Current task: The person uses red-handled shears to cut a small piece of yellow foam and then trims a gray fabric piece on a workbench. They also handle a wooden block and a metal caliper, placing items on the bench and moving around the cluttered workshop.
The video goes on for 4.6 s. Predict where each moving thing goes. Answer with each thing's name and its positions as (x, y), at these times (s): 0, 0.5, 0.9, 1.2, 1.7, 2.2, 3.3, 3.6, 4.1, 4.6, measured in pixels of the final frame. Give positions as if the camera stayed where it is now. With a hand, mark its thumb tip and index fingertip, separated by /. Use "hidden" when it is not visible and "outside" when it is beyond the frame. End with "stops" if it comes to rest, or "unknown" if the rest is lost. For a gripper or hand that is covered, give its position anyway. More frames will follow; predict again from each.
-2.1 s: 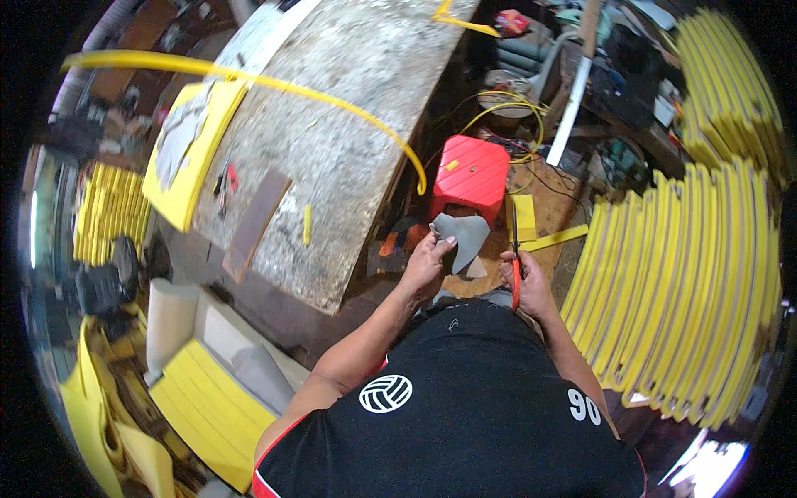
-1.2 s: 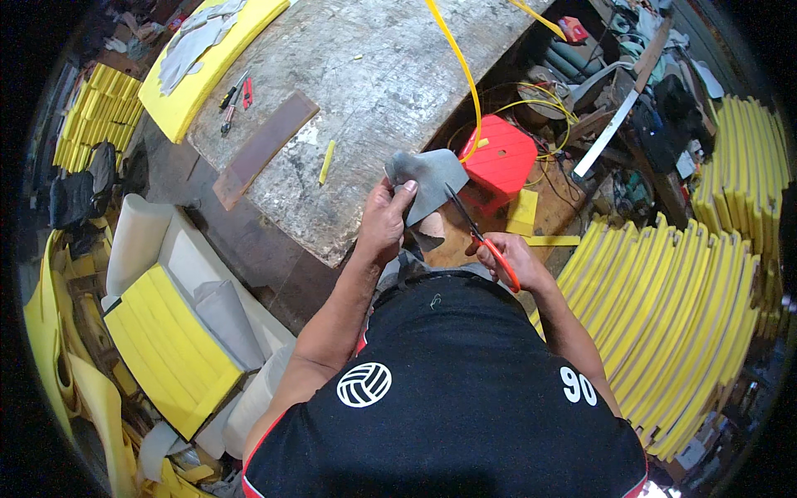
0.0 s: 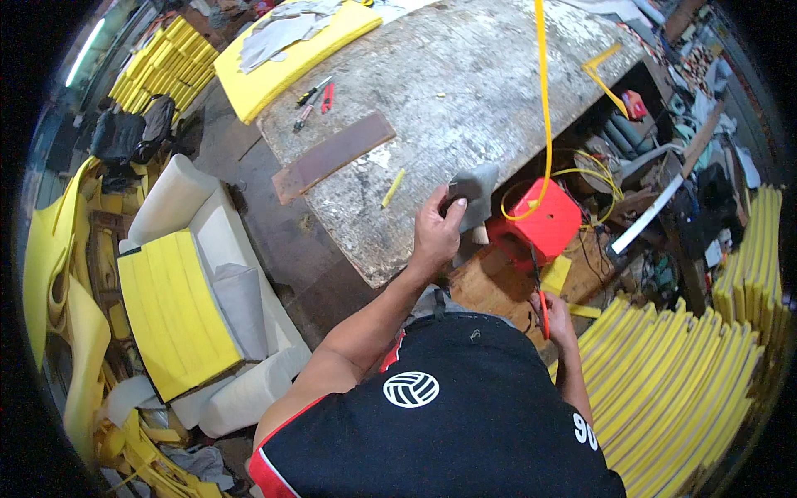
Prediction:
red-handled shears: (542, 296) (543, 302) (533, 301) (493, 272) (431, 303) (331, 270) (206, 264) (199, 236) (199, 162) (209, 128)
gray fabric piece: (472, 195) (437, 164) stops
left hand: (463, 201)/(467, 188) (456, 221)/(455, 205) (509, 282)/(524, 272) (566, 455)/(570, 439) (374, 389)/(372, 388) (291, 350)/(295, 351) (203, 255)/(213, 254) (196, 230)/(206, 229) (200, 154)/(205, 159) (210, 121)/(213, 128)
right hand: (530, 299)/(534, 305) (535, 304)/(541, 313) (527, 298)/(530, 295) (493, 287)/(503, 286) (435, 310)/(450, 303) (334, 286)/(346, 276) (275, 162)/(284, 151) (304, 130)/(312, 117) (294, 134)/(304, 127) (313, 112)/(323, 107)

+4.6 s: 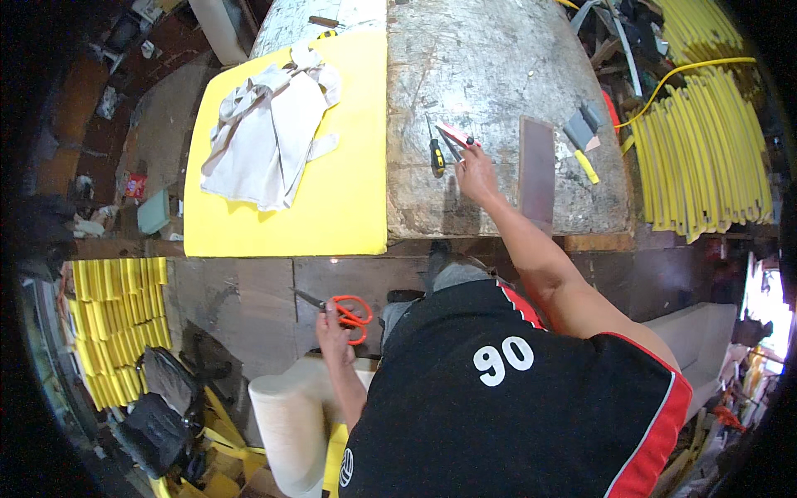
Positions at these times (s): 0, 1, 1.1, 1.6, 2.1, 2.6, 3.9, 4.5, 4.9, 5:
red-handled shears: (336, 311) (393, 210) (397, 198) (387, 205) (424, 216) (478, 326) (656, 274) (682, 191) (643, 168) (638, 169)
red utility knife: (458, 138) (477, 172) (462, 183) (389, 206) (424, 217) (494, 302) (664, 312) (645, 304) (691, 218) (697, 205)
left hand: (329, 303)/(339, 305) (398, 200)/(397, 198) (402, 190)/(401, 189) (390, 200)/(405, 203) (432, 218)/(440, 235) (493, 312)/(493, 303) (661, 269)/(656, 273) (688, 190)/(681, 187) (648, 163)/(639, 164) (643, 163)/(634, 166)
right hand: (461, 166)/(464, 154) (481, 185)/(472, 177) (466, 196)/(456, 185) (416, 227)/(406, 206) (443, 247)/(438, 219) (493, 326)/(496, 304) (655, 313)/(656, 314) (638, 305)/(638, 308) (687, 222)/(686, 225) (692, 208)/(692, 212)

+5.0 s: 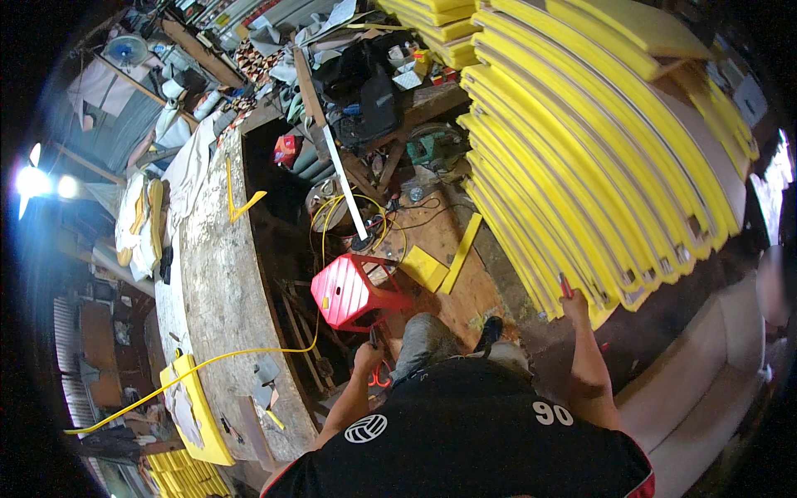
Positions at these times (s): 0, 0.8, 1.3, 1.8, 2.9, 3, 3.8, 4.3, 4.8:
red-handled shears: (376, 359) (345, 291) (353, 303) (328, 246) (324, 269) (326, 271) (332, 285) (342, 293) (334, 269)
red utility knife: (567, 288) (463, 175) (399, 64) (365, 55) (400, 58) (398, 62) hidden hidden hidden
left hand: (381, 346)/(376, 354) (344, 282)/(346, 282) (361, 297)/(363, 301) (334, 239)/(335, 242) (337, 265)/(337, 267) (340, 267)/(339, 270) (343, 277)/(341, 282) (352, 286)/(352, 293) (341, 263)/(344, 268)
right hand: (558, 298)/(565, 299) (456, 181)/(462, 184) (388, 68)/(389, 73) (373, 53)/(371, 47) (391, 60)/(395, 62) (390, 61)/(396, 63) (388, 54)/(389, 54) (387, 56)/(389, 58) (382, 59)/(392, 55)

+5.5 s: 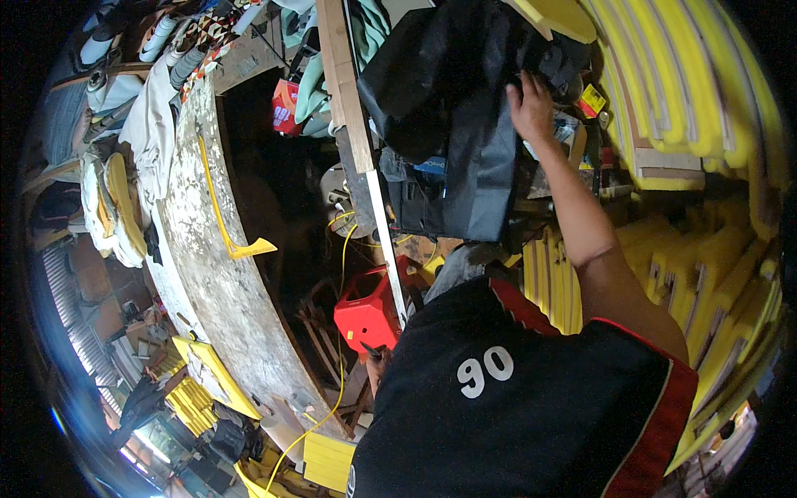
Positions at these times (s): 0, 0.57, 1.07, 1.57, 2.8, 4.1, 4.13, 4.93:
red-handled shears: (374, 354) (366, 347) (381, 357) (401, 359) (365, 427) (319, 443) (317, 441) (257, 420)
left hand: (385, 350)/(385, 351) (379, 345)/(376, 345) (364, 344)/(373, 342) (380, 357)/(393, 344) (465, 414)/(470, 412) (368, 455)/(371, 453) (364, 454)/(367, 452) (327, 440)/(331, 439)
right hand: (512, 87)/(521, 73) (443, 222)/(445, 203) (411, 287)/(406, 278) (414, 363)/(404, 355) (372, 429)/(367, 419) (324, 447)/(324, 440) (322, 446)/(323, 439) (261, 425)/(263, 420)

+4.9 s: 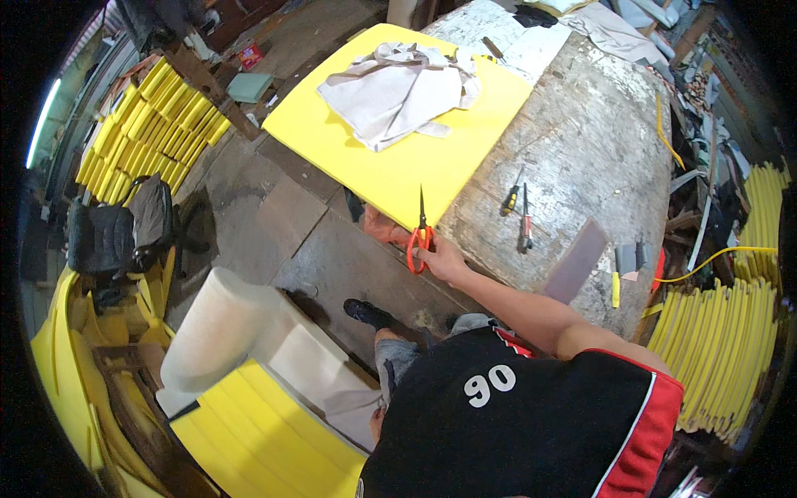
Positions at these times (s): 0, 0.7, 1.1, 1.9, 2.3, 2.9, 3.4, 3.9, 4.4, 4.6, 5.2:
red-handled shears: (421, 233) (307, 165) (258, 128) (266, 78) (320, 63) (406, 45) (407, 35) stops
wooden-handled tool with metal tip: (493, 49) (493, 49) (493, 49) (493, 49) (493, 49) (493, 49) (493, 49) (497, 52) outside outside outside
left hand: (381, 407)/(380, 407) (194, 205)/(198, 178) (152, 104)/(157, 98) (209, 175)/(211, 181) (237, 112)/(238, 114) (301, 58)/(301, 60) (444, 29)/(449, 32) (491, 59)/(495, 60) outside/(416, 7) outside/(404, 4) outside
right hand: (416, 251)/(424, 249) (314, 188)/(317, 189) (261, 143)/(275, 145) (266, 94)/(276, 95) (317, 75)/(324, 83) (399, 60)/(409, 67) (364, 50)/(372, 56) (341, 40)/(340, 50) (408, 1)/(415, 9) outside outside

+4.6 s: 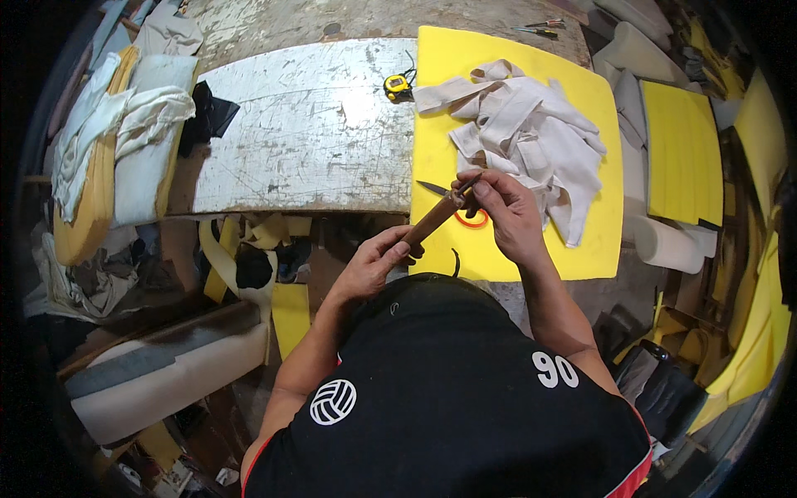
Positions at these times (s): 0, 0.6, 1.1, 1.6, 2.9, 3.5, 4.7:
wooden-handled tool with metal tip: (436, 217) (409, 249) (383, 247) (376, 240) (385, 247) (388, 255) (395, 243)
left hand: (408, 245)/(418, 232) (403, 265)/(417, 246) (379, 263)/(400, 246) (373, 249)/(396, 246) (370, 231)/(407, 259) (402, 269)/(404, 256) (407, 259)/(412, 234)
right hand: (479, 184)/(461, 179) (441, 236)/(433, 230) (410, 242)/(401, 233) (399, 238)/(398, 215) (418, 223)/(413, 211) (420, 230)/(413, 228) (433, 204)/(422, 207)

